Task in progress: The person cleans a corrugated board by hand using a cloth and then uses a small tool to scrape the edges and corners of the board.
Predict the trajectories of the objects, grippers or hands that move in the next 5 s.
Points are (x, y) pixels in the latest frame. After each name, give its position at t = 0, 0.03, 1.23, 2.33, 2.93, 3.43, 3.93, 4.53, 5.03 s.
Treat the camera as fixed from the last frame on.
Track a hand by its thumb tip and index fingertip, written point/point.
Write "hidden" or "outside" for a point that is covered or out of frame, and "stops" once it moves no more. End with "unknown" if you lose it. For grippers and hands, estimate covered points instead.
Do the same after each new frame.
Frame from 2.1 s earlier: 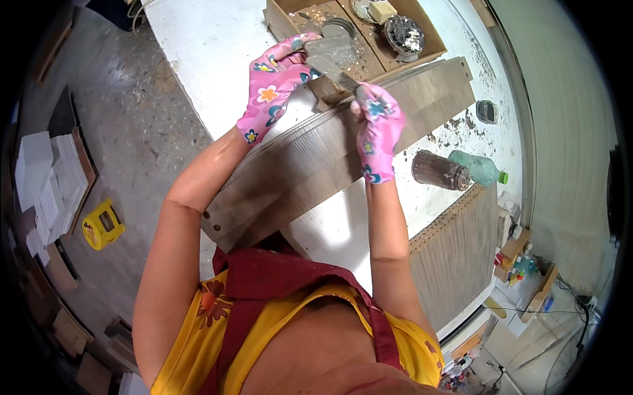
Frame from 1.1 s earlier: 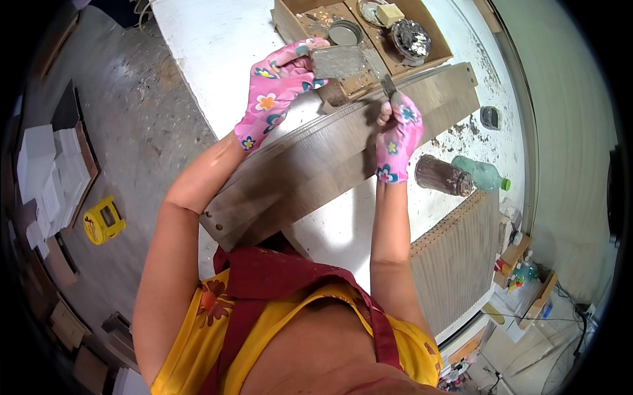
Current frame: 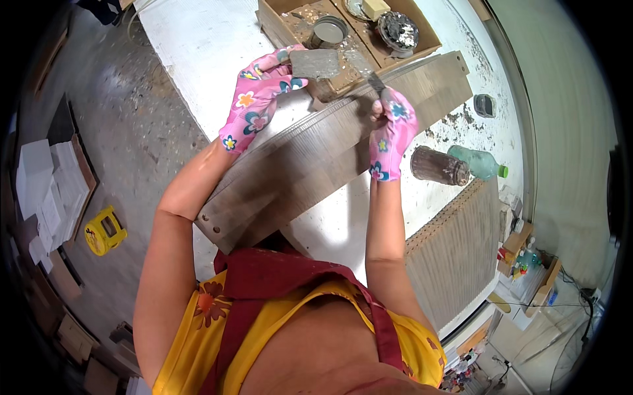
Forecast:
grey paste-coated sponge block: (315, 64) (315, 64) (277, 88) (231, 113) (196, 140) (374, 254) (409, 303) (417, 303) (444, 288)
small metal putty knife: (371, 76) (372, 75) (414, 24) hidden hidden hidden hidden hidden hidden
brown-stained jar: (439, 166) (439, 166) (439, 166) (411, 65) (329, 28) stops
left hand: (303, 79)/(299, 49) (302, 78)/(299, 49) (263, 104)/(264, 73) (219, 133)/(221, 100) (190, 162)/(190, 126) (352, 263)/(354, 260) (403, 316)/(406, 300) (401, 312)/(405, 295) (392, 265)/(389, 243)
right hand: (384, 93)/(384, 84) (385, 93)/(386, 84) (423, 28)/(420, 27) (430, 68)/(464, 45) (358, 72)/(382, 47) (364, 277)/(376, 264) (402, 313)/(408, 297) (414, 310)/(415, 301) (445, 295)/(450, 283)

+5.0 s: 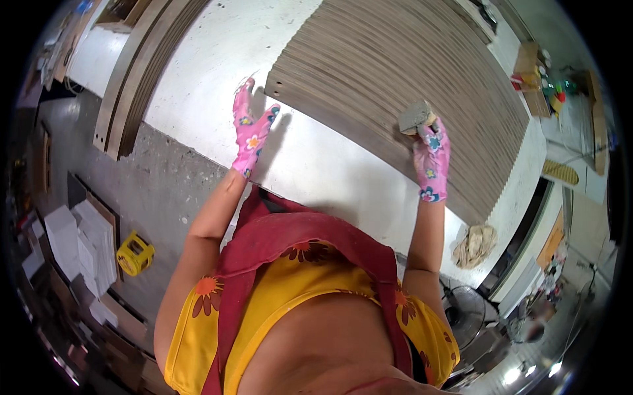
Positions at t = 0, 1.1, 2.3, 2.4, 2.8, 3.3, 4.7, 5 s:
grey paste-coated sponge block: (415, 117) hidden hidden (281, 46) outside outside outside outside
left hand: (281, 106)/(254, 81) (294, 107)/(264, 79) (299, 104)/(271, 79) (300, 105)/(272, 78) (299, 103)/(278, 79) (297, 105)/(271, 78) (288, 111)/(263, 85) (276, 113)/(259, 85)
right hand: (421, 123)/(425, 106) (316, 75)/(298, 65) (292, 70)/(279, 59) (301, 43)/(292, 36) (296, 66)/(283, 55) outside outside outside

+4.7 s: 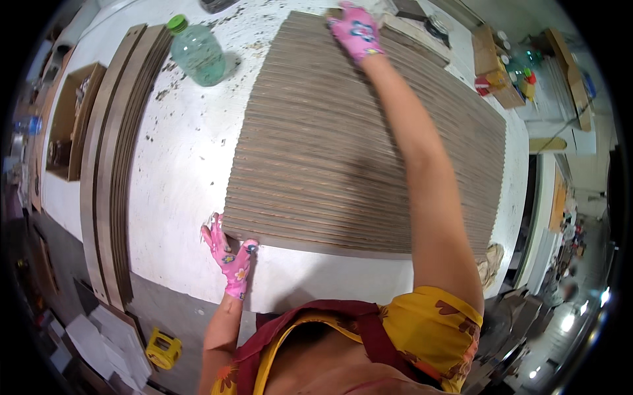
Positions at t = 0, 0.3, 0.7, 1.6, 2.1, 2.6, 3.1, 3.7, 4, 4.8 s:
grey paste-coated sponge block: (333, 16) (355, 27) (409, 47) (473, 84) (500, 112) (496, 111) (491, 109) (447, 95) (390, 76) (398, 60)
left hand: (256, 239)/(223, 217) (246, 240)/(218, 219) (245, 239)/(215, 218) (228, 238)/(208, 219) (215, 238)/(197, 224) (218, 237)/(196, 220) (221, 241)/(196, 225) (225, 244)/(200, 226) (230, 242)/(198, 226) (244, 241)/(208, 224)
right hand: (329, 18)/(341, 9) (354, 29)/(360, 22) (404, 47)/(413, 42) (466, 82)/(468, 80) (499, 113)/(500, 109) (420, 160)/(413, 145) (488, 117)/(491, 109) (450, 112)/(449, 99) (399, 85)/(397, 84) (391, 63)/(388, 48)

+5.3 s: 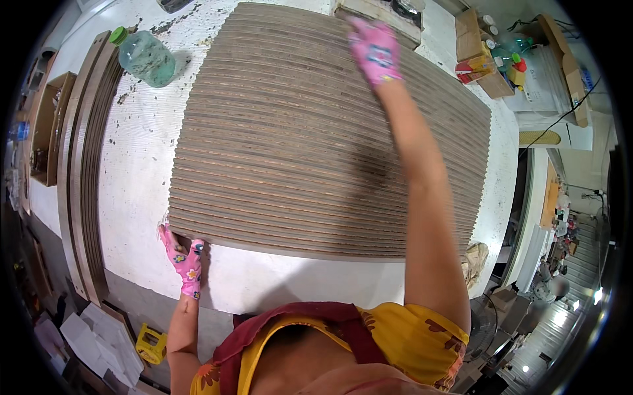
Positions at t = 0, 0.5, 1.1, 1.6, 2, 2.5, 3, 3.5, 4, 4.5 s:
grey paste-coated sponge block: hidden hidden hidden hidden (395, 86) (397, 105) (292, 153) (182, 218) hidden hidden
left hand: (200, 239)/(168, 221) (198, 234)/(167, 217) (201, 233)/(172, 216) (206, 230)/(175, 213) (208, 228)/(176, 208) (200, 221)/(172, 206) (204, 221)/(173, 205) (207, 221)/(180, 201) (201, 223)/(180, 204) (253, 237)/(206, 229)
right hand: (356, 36)/(357, 23) (286, 189)/(278, 182) (269, 193)/(265, 179) (290, 113)/(288, 96) (384, 86)/(384, 71) (393, 110)/(391, 96) (299, 188)/(290, 170) (197, 221)/(194, 199) (345, 241)/(351, 224) (311, 245)/(313, 227)

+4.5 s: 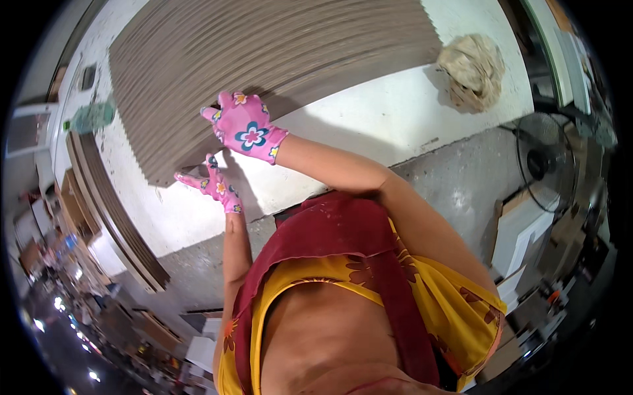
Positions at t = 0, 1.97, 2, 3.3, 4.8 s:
grey paste-coated sponge block: hidden hidden hidden outside (204, 126)
left hand: (210, 155)/(177, 173) (210, 156)/(181, 176) (211, 155)/(182, 175) (224, 144)/(185, 169) (232, 139)/(186, 166)
right hand: (223, 125)/(216, 111) (334, 35)/(336, 26) (360, 16)/(362, 8) outside (215, 110)/(208, 113)

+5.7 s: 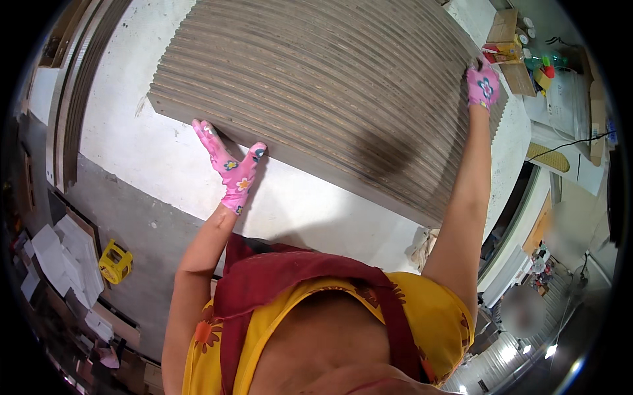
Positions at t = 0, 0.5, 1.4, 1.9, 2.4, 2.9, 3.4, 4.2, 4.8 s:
grey paste-coated sponge block: (475, 65) (488, 89) (504, 128) (501, 139) (499, 149) (492, 174) (486, 182) (416, 81) (451, 65)
left hand: (264, 144)/(204, 122) (250, 143)/(197, 125) (245, 141)/(200, 122) (239, 137)/(198, 119) (235, 137)/(193, 121) (237, 137)/(195, 121) (230, 137)/(188, 123) (231, 145)/(192, 125) (233, 147)/(192, 128)
right hand: (465, 54)/(472, 49) (436, 77)/(438, 63) (499, 128)/(503, 122) (494, 131)/(498, 129) (494, 144)/(496, 139) (485, 163)/(487, 157) (481, 175)/(484, 171) (429, 96)/(424, 84) (455, 75)/(457, 63)

